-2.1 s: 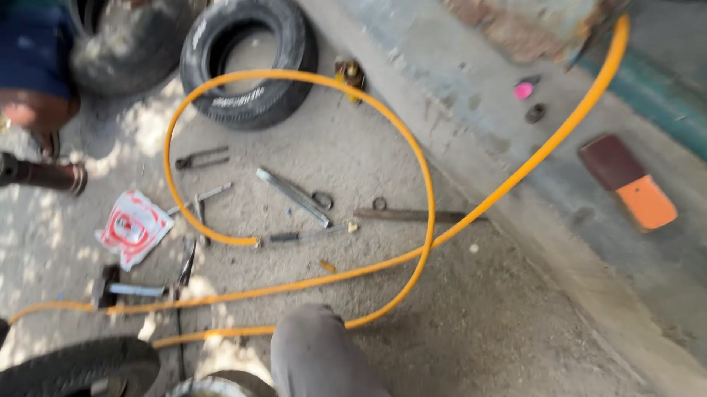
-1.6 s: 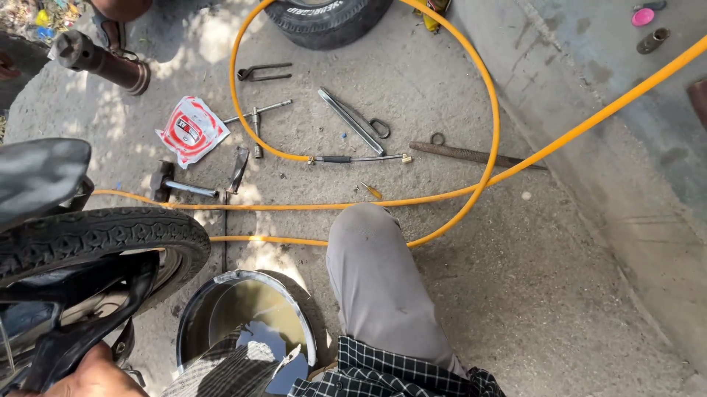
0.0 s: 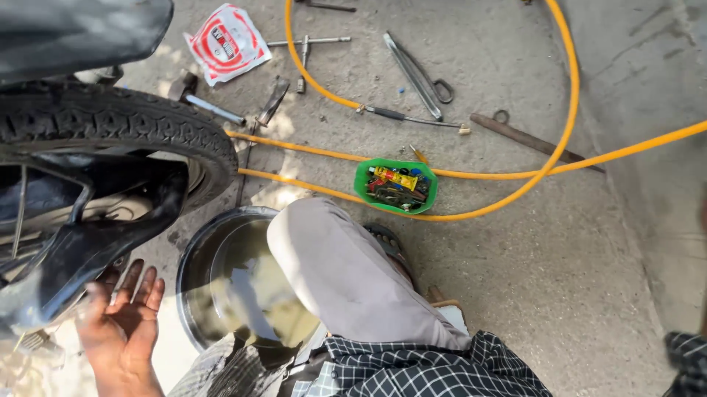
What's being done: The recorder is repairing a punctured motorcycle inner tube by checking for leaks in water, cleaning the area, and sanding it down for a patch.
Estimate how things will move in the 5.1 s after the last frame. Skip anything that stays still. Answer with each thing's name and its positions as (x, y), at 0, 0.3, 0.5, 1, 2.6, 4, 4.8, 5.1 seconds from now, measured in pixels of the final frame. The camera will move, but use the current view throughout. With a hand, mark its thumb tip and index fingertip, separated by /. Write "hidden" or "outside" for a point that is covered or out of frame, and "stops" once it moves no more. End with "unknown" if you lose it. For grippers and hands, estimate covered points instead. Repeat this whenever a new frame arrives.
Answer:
orange and brown sanding block: hidden (474, 190) (460, 196) hidden hidden (367, 309) hidden hidden
black rubber inner tube: (94, 248) (94, 248) (94, 248) (94, 248) (110, 344) (165, 395) (212, 361) (214, 366)
left hand: (83, 292)/(110, 273) outside outside outside outside unknown

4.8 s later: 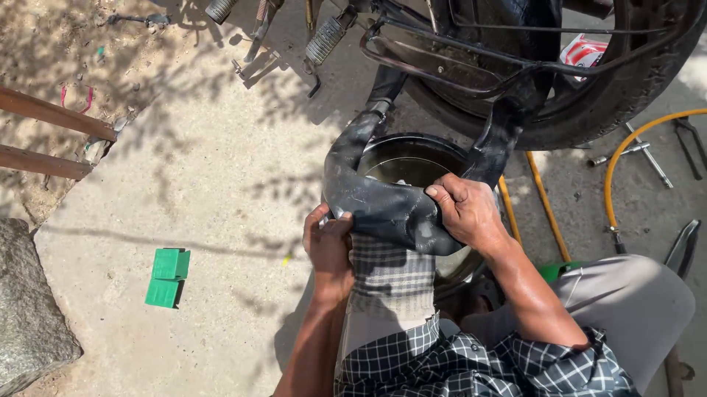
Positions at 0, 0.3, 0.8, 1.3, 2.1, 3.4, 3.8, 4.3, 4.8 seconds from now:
black rubber inner tube: (392, 212) (390, 216) (380, 217) (375, 216) (378, 199) (385, 206) (386, 212) (394, 209) (360, 193)
grey checkered cloth: (392, 276) (392, 276) (392, 276) (392, 276) (392, 276) (421, 272) (457, 267) (439, 276) (358, 271)
left hand: (347, 209)/(330, 198) (349, 204)/(334, 179) (350, 172)/(338, 187) (345, 178)/(348, 185) (315, 137)/(298, 117) (369, 236)/(349, 198) (373, 239)/(354, 197) (376, 233)/(373, 222) (348, 210)/(348, 204)
right hand: (426, 183)/(437, 190) (420, 188)/(424, 193) (406, 181)/(420, 197) (405, 180)/(407, 185) (464, 242)/(483, 229) (506, 346)/(500, 327) (530, 300)/(540, 277) (530, 310)/(524, 293) (371, 235)/(365, 215)

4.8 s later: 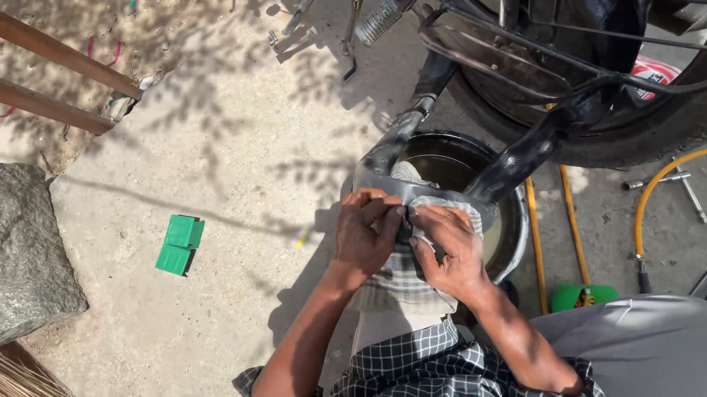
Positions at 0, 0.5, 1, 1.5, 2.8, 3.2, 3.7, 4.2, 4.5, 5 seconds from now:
black rubber inner tube: (411, 194) (430, 216) (431, 210) (406, 211) (435, 208) (422, 221) (441, 219) (444, 204) (433, 215) (428, 222)
grey checkered cloth: (403, 276) (392, 274) (401, 266) (392, 264) (401, 276) (408, 274) (418, 278) (407, 267) (415, 273) (414, 281)
left hand: (399, 211)/(398, 204) (421, 185)/(409, 185) (414, 180)/(413, 172) (410, 183)/(410, 170) (425, 183)/(421, 171) (432, 182)/(426, 170) (427, 182)/(422, 169) (427, 178)/(422, 168) (426, 181)/(421, 169) (420, 182)/(415, 174)
right hand: (418, 239)/(416, 218) (464, 256)/(449, 239) (445, 254)/(433, 233) (433, 206)/(430, 182) (445, 249)/(416, 231) (450, 206)/(443, 195) (486, 262)/(474, 251) (441, 248)/(422, 220) (489, 244)/(471, 223) (489, 244)/(472, 234)

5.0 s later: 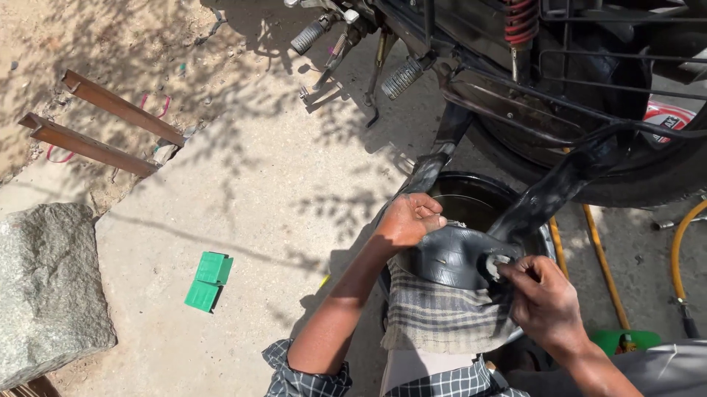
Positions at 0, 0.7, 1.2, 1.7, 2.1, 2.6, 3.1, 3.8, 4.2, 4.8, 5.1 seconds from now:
black rubber inner tube: (453, 256) (434, 252) (440, 251) (455, 248) (460, 241) (459, 244) (452, 251) (453, 249) (458, 243) (470, 239) (457, 248)
grey checkered cloth: (442, 314) (431, 302) (427, 302) (429, 305) (422, 308) (440, 306) (436, 306) (433, 304) (424, 299) (413, 302) (435, 308)
right hand: (517, 279)/(498, 268) (468, 271)/(436, 250) (474, 259)/(462, 230) (479, 294)/(453, 266) (443, 282)/(423, 257) (497, 281)/(477, 264) (501, 254)/(483, 238) (489, 264)/(474, 246) (470, 292)/(459, 257) (444, 266)/(433, 241) (483, 289)/(462, 274)

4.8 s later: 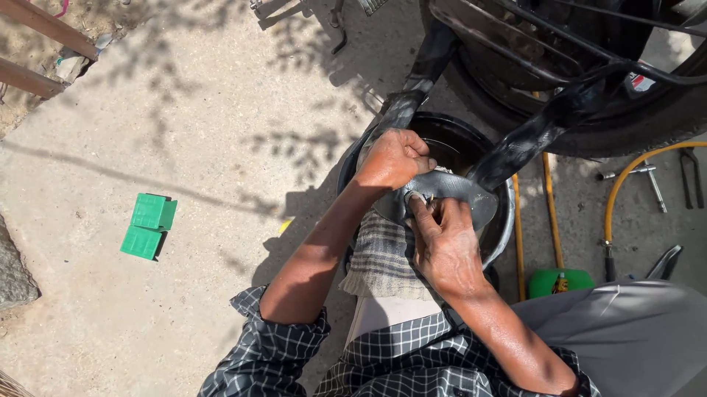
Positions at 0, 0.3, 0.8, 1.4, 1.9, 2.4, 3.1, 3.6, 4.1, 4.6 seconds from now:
black rubber inner tube: (442, 190) (429, 199) (396, 203) (433, 197) (426, 199) (422, 187) (408, 196) (428, 199) (423, 198) (415, 199)
grey checkered cloth: (383, 257) (405, 262) (400, 253) (401, 248) (407, 252) (400, 251) (393, 249) (405, 252) stops
right hand: (417, 219)/(409, 192) (455, 242)/(436, 227) (431, 203)/(403, 200) (457, 244)/(445, 225) (480, 232)/(463, 210) (456, 222)/(433, 198) (444, 219)/(431, 189) (480, 239)/(460, 217) (487, 208)/(470, 190) (457, 206)/(446, 177)

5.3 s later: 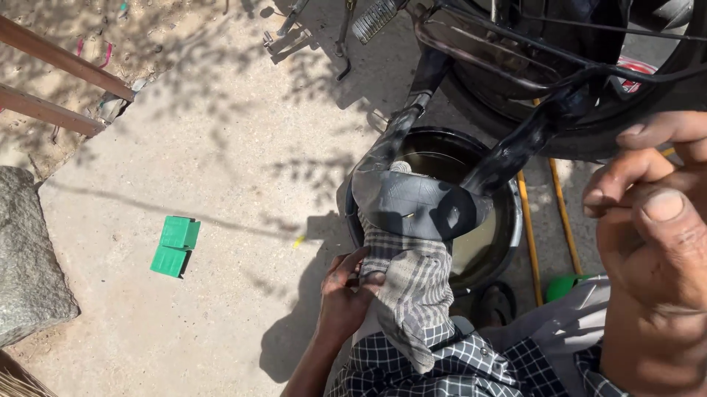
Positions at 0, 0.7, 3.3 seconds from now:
grey checkered cloth: (411, 292) (413, 291) (683, 320)
left hand: (384, 277)/(367, 247) (422, 263)/(356, 223) unknown
right hand: (559, 251)/(608, 142) (522, 279)/(503, 187) outside/(694, 231)

